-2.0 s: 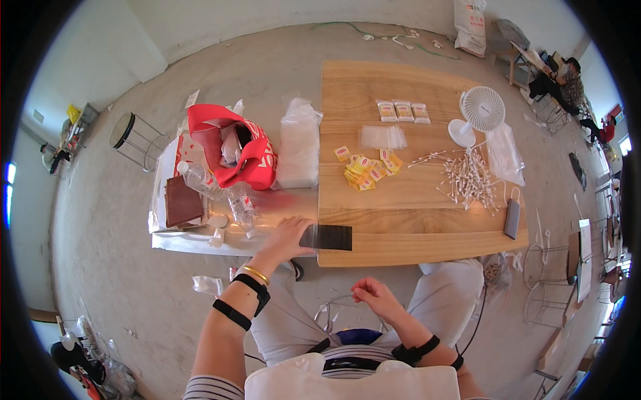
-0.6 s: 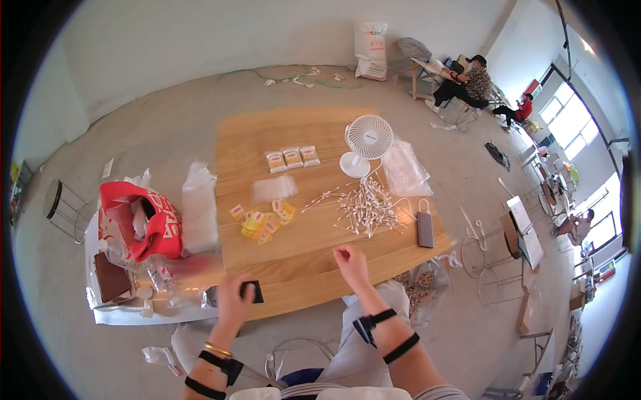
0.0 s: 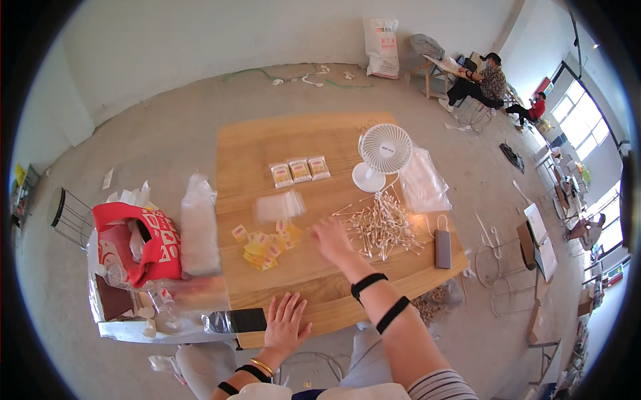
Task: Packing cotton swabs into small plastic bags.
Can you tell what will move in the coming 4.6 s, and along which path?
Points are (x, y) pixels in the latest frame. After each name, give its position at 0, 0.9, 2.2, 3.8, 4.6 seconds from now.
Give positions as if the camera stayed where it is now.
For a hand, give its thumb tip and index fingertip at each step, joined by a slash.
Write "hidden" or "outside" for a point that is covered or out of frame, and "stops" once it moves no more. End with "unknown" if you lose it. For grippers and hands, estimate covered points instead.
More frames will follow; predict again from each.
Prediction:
left hand: (310, 327)/(303, 302) (324, 316)/(316, 286) (317, 304)/(301, 275) (315, 305)/(300, 274) (318, 300)/(313, 276)
right hand: (315, 239)/(315, 236) (326, 251)/(327, 251) (343, 289)/(339, 278) (317, 289)/(316, 281) (334, 258)/(335, 257)

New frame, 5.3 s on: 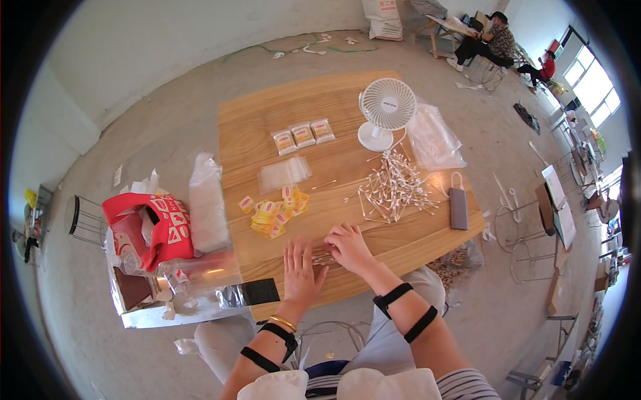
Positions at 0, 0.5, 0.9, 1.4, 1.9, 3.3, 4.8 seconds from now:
left hand: (323, 266)/(310, 243) (326, 268)/(313, 243) (325, 270)/(317, 244) (324, 269)/(315, 241) (324, 270)/(315, 243) (340, 279)/(316, 248) (319, 265)/(292, 237)
right hand: (330, 246)/(329, 244) (326, 244)/(324, 242) (355, 201)/(355, 196) (373, 228)/(375, 220) (342, 231)/(350, 224) (354, 238)/(351, 230) (349, 239)/(345, 229)

